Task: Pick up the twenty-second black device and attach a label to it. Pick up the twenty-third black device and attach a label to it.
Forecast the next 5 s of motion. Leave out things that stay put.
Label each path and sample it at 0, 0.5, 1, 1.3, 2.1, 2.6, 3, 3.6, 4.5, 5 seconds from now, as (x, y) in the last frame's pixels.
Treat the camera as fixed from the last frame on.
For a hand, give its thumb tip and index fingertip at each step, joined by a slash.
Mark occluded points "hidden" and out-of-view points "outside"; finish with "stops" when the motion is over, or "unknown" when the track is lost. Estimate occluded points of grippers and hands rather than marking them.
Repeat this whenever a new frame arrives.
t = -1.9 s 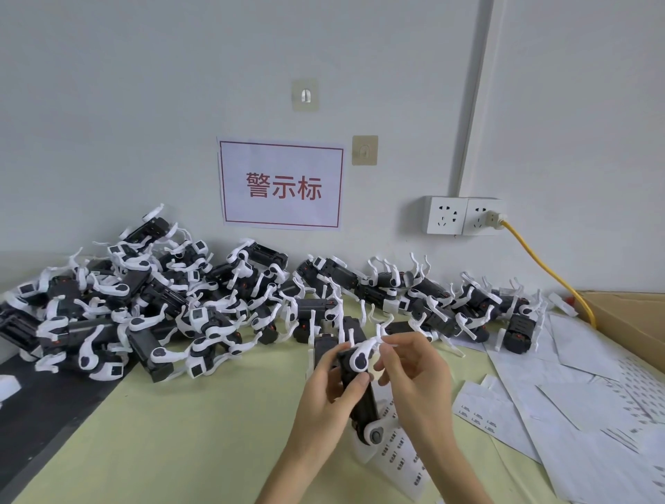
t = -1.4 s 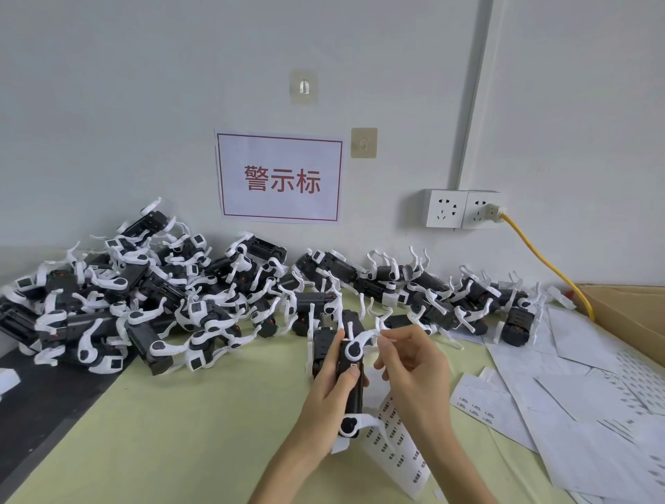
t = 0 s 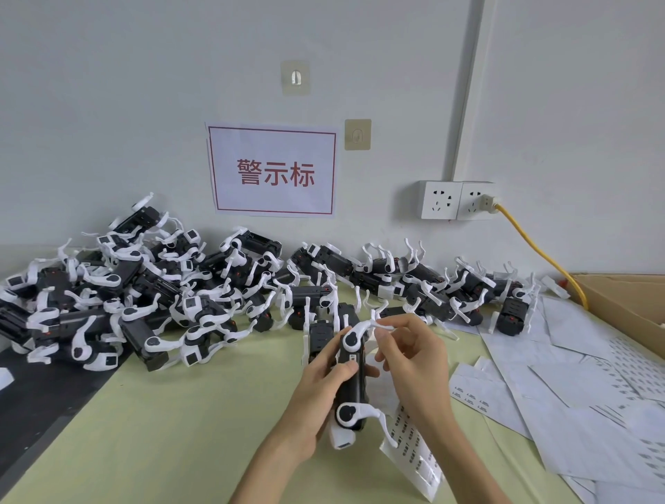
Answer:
black robot dog toy with white legs: (350, 379) (344, 347) (341, 327) (345, 332) (501, 269) hidden hidden hidden hidden hidden
black robot dog toy with white legs: (347, 315) (347, 315) (347, 315) (347, 315) (347, 315) (347, 315) (348, 323) (374, 316) (315, 334) (322, 346)
left hand: (359, 365)/(363, 333) (333, 344)/(346, 325) (307, 326)/(346, 316) (294, 316)/(357, 324) (307, 333)/(332, 343) (314, 340)/(338, 352) (312, 356)/(323, 357) (328, 358)/(337, 362) (299, 326)/(331, 327) (309, 330)/(313, 335)
right hand: (380, 329)/(378, 329) (389, 324)/(390, 329) (390, 324)/(394, 335) (391, 313)/(355, 320) (530, 274)/(490, 283) (481, 300)/(464, 294) (335, 332)/(342, 305) (401, 283)/(394, 281) (363, 359)/(358, 362) (389, 395)/(388, 349)

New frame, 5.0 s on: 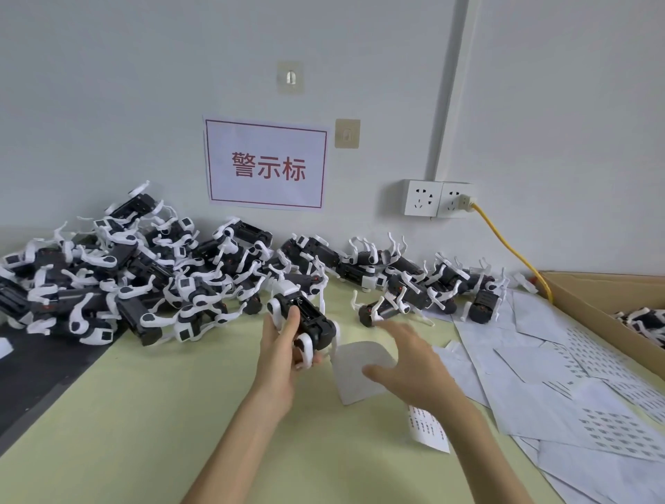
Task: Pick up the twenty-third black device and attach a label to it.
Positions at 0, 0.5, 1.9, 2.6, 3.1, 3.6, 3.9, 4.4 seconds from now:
black robot dog toy with white legs: (306, 320) (315, 321) (318, 347) (304, 337) (309, 332) (306, 318) (308, 323) (313, 324)
white sheet of small labels: (390, 387) (383, 322) (343, 326) (332, 340) (335, 341) (331, 340) (333, 340) (341, 340)
small white label sticker: hidden hidden hidden hidden hidden hidden (348, 328) (372, 318)
left hand: (296, 308)/(300, 314) (322, 313)/(310, 315) (341, 328)/(333, 312) (330, 321)/(324, 316) (342, 330)/(329, 320) (332, 333)/(331, 321) (337, 332)/(332, 320) (341, 344)/(334, 322)
right hand: (366, 366)/(367, 327) (374, 299)/(368, 283) (350, 323)/(350, 314) (335, 331)/(341, 311) (341, 331)/(342, 332) (352, 327)/(350, 323) (347, 334)/(347, 332) (375, 315)/(369, 321)

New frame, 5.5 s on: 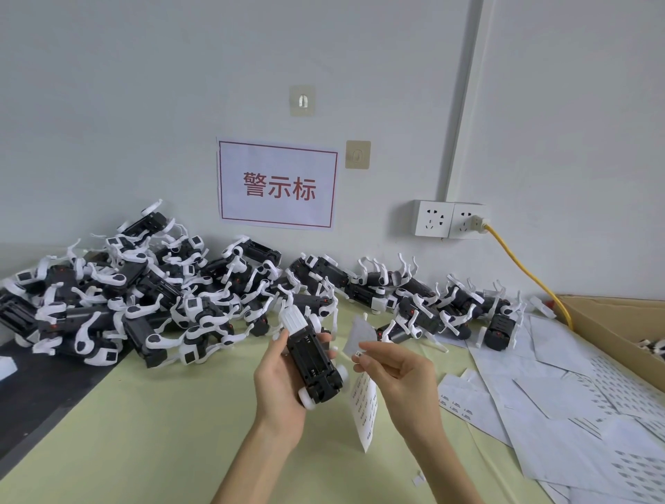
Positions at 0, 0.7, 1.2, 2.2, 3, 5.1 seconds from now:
black robot dog toy with white legs: (313, 362) (313, 363) (312, 361) (325, 339) (335, 230) (345, 202)
small white label sticker: (357, 353) (359, 358) (358, 357) hidden hidden (355, 194)
left hand: (290, 330)/(320, 332) (283, 328)/(322, 328) (281, 331)/(321, 328) (303, 329)/(315, 334) (303, 238)/(312, 242) (357, 204)/(356, 188)
right hand: (361, 359)/(359, 348) (359, 361)/(357, 357) (356, 364)/(356, 354) (357, 358)/(375, 318) (356, 238)/(395, 193) (359, 192)/(378, 169)

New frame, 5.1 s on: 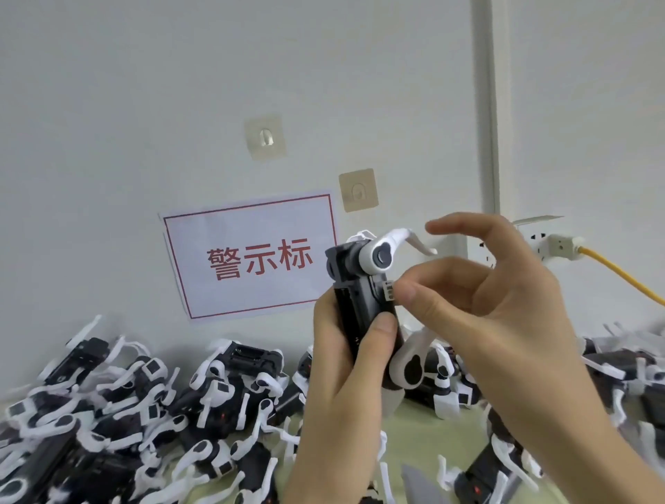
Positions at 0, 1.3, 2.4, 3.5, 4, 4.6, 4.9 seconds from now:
black robot dog toy with white legs: (369, 312) (357, 314) (354, 314) (361, 329) (368, 352) (390, 377) (397, 375)
small white label sticker: (389, 291) (384, 297) (382, 299) (364, 302) (374, 332) (393, 348) (403, 356)
left hand: (402, 321)/(380, 267) (387, 322)/(360, 288) (388, 326)/(351, 289) (380, 332)/(382, 308) (380, 363)/(393, 347) (397, 352)/(406, 337) (408, 376)/(410, 352)
right hand: (396, 287)/(425, 226) (379, 302)/(410, 249) (382, 305)/(407, 265) (382, 306)/(383, 327) (425, 287)/(378, 278) (420, 296)/(387, 307) (427, 302)/(397, 312)

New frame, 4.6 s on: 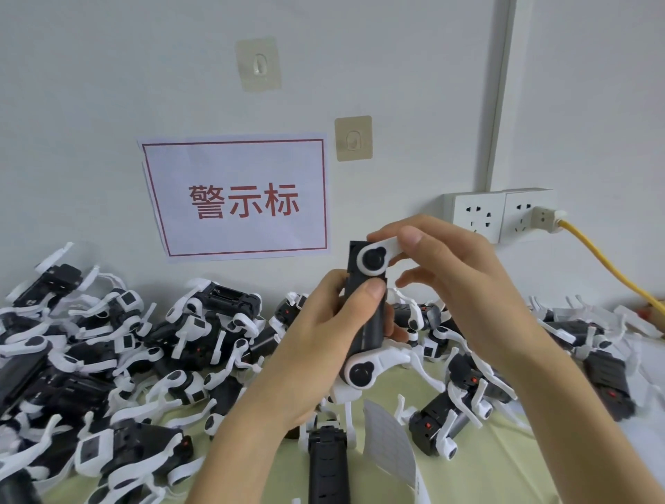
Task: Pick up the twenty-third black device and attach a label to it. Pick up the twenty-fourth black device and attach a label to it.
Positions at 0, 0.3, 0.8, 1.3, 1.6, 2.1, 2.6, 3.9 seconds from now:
black robot dog toy with white legs: (366, 310) (373, 310) (366, 329) (399, 351) (354, 341) (545, 179) hidden hidden
black robot dog toy with white legs: (328, 466) (328, 466) (328, 466) (328, 466) (328, 466) (328, 466) (338, 500) (360, 316)
small white label sticker: (372, 286) (381, 294) (402, 314) (426, 337) (382, 340) hidden hidden hidden
left hand: (376, 285)/(386, 279) (383, 310)/(388, 293) (386, 312)/(384, 313) (405, 347)/(415, 335) (331, 292)/(348, 295) (302, 269)/(330, 278) (373, 435)/(362, 386) (311, 278)/(311, 274)
right hand: (405, 232)/(371, 244) (411, 242)/(381, 251) (412, 281)/(388, 270) (470, 319)/(400, 275) (425, 333)/(385, 291) (584, 222)/(527, 207) (535, 207)/(501, 204) (361, 292)/(339, 269)

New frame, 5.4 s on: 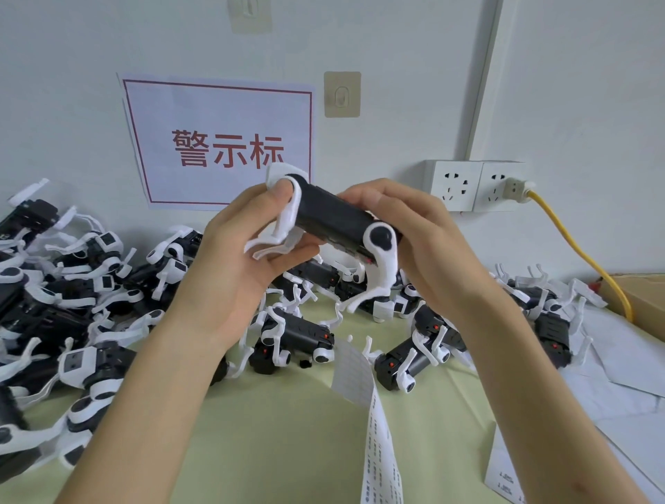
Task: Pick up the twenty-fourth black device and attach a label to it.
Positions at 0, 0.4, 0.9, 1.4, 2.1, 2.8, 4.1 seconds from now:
black robot dog toy with white legs: (332, 220) (313, 212) (284, 224) (276, 233) (320, 256) (255, 256) (265, 219)
white sheet of small labels: (374, 428) (374, 428) (374, 428) (378, 423) (375, 297) (329, 238) (334, 253)
left hand: (293, 190)/(306, 201) (259, 178)/(297, 192) (284, 199)/(307, 209) (291, 205)/(284, 221) (358, 251)/(365, 228) (280, 248)/(321, 217) (280, 237)/(318, 202)
right hand: (364, 200)/(342, 212) (365, 182)/(342, 215) (330, 216)/(325, 169) (354, 375)/(371, 360) (362, 217)/(336, 209) (366, 212)/(369, 207) (334, 231)/(334, 218)

